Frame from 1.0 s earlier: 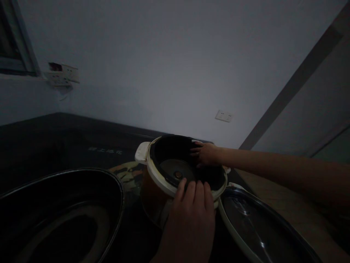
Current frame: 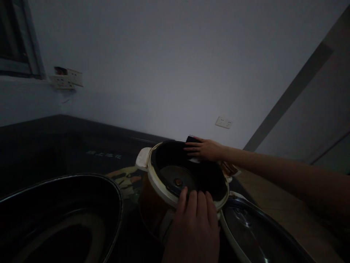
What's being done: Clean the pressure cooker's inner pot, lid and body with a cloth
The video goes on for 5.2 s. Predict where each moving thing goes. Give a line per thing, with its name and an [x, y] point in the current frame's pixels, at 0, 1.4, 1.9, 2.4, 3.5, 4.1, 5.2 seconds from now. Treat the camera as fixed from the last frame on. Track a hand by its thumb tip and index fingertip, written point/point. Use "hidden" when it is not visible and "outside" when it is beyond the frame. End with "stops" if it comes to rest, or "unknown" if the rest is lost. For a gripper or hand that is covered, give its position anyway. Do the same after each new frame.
black and white cloth: [193, 148] [190, 152] [177, 152] hidden hidden [156, 160] [162, 165]
left hand: [212, 213]/[209, 195] [212, 212]/[208, 194] [213, 206]/[208, 194] [212, 213]/[208, 194] [222, 226]/[210, 194] [229, 242]/[217, 202] [233, 235]/[218, 201]
right hand: [198, 160]/[188, 158] [194, 164]/[186, 163] [182, 163]/[175, 166] unknown

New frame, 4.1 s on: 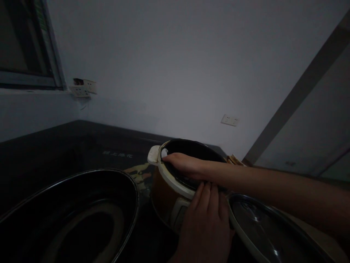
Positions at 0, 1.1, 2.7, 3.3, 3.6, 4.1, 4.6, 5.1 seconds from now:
black and white cloth: [166, 156] [171, 161] [169, 161] [170, 154] [170, 161] [168, 145] [173, 165] [168, 157]
left hand: [234, 227]/[222, 192] [238, 220]/[224, 190] [228, 208]/[223, 189] [234, 218]/[224, 192] [237, 222]/[223, 194] [230, 211]/[224, 194] stops
right hand: [163, 161]/[156, 170] [165, 147]/[166, 166] [165, 155]/[163, 164] [170, 146]/[164, 150] [164, 149]/[163, 166] [161, 143]/[162, 146] [165, 151]/[168, 170] [163, 144]/[159, 160]

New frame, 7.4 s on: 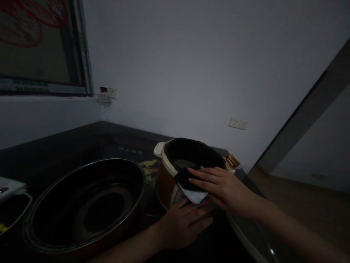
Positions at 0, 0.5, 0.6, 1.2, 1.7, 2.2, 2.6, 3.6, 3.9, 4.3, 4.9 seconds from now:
black and white cloth: [191, 184] [161, 153] [160, 153] [166, 171] [155, 148] [155, 149] [159, 160] [176, 136] [196, 135] [181, 136] [181, 139]
left hand: [199, 225]/[211, 219] [204, 245]/[222, 242] [203, 239]/[219, 227] [198, 213]/[198, 193] [188, 204]/[188, 176] [184, 196]/[184, 173] [182, 197]/[184, 175] [179, 199]/[184, 174] [179, 198]/[185, 174] [178, 197]/[184, 174] [181, 198]/[184, 175]
right hand: [207, 191]/[188, 181] [163, 168]/[159, 155] [161, 164]/[157, 152] [177, 181]/[164, 168] [157, 151]/[157, 147] [159, 152]/[150, 145] [163, 161]/[149, 157] [176, 136]/[174, 136] [192, 135]/[193, 132] [178, 137]/[179, 135] [186, 141]/[176, 137]

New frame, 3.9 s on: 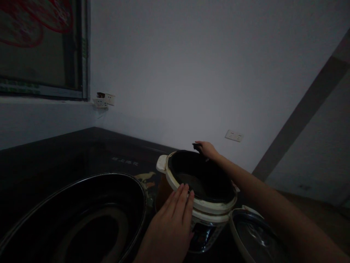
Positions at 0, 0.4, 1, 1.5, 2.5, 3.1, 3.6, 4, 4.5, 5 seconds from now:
black and white cloth: [197, 148] [183, 148] [183, 152] [210, 158] [186, 151] [214, 162] [229, 184] [222, 171] [219, 169] [233, 190]
left hand: [188, 224]/[193, 194] [187, 223]/[193, 195] [191, 224]/[192, 195] [186, 220]/[193, 196] [185, 220]/[192, 196] [181, 221]/[192, 195] [182, 222]/[193, 196] [185, 222]/[194, 196] [189, 225]/[194, 197] [185, 221]/[192, 195]
right hand: [194, 147]/[195, 144] [180, 149]/[181, 147] [188, 154]/[177, 149] [217, 162]/[205, 157] [190, 151]/[180, 147] [222, 167]/[211, 162] [243, 197]/[224, 181] [230, 178]/[219, 168] [225, 174]/[216, 167] [237, 204]/[229, 183]

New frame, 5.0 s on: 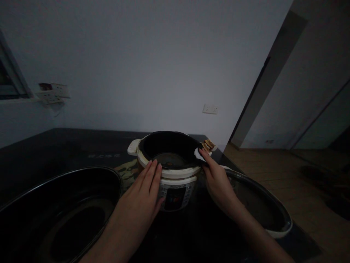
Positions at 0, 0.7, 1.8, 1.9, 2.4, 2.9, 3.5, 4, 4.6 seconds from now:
black and white cloth: [201, 156] [175, 175] [155, 165] [157, 165] [155, 183] [155, 204] [167, 175] [163, 205] [181, 205]
left hand: [156, 191]/[161, 168] [149, 176]/[155, 162] [145, 174]/[150, 160] [148, 170]/[155, 159] [159, 166]/[163, 163] stops
right hand: [204, 165]/[198, 150] [177, 196]/[162, 184] [138, 189]/[135, 177] [142, 193]/[137, 182] [147, 211]/[143, 200] [151, 223]/[146, 215] [156, 200]/[147, 190] [161, 227]/[155, 220] [180, 223]/[166, 219]

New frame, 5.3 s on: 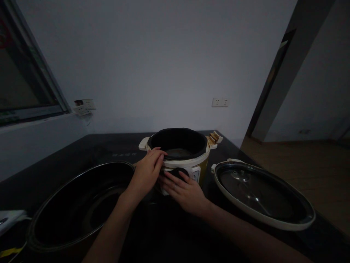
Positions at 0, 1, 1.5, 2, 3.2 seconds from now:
black and white cloth: [178, 175] [201, 175] [188, 197] [194, 182] [191, 190]
right hand: [172, 191]/[161, 184] [193, 184]/[205, 170] [182, 198]/[198, 189] [183, 189]/[200, 177] [191, 205]/[175, 201]

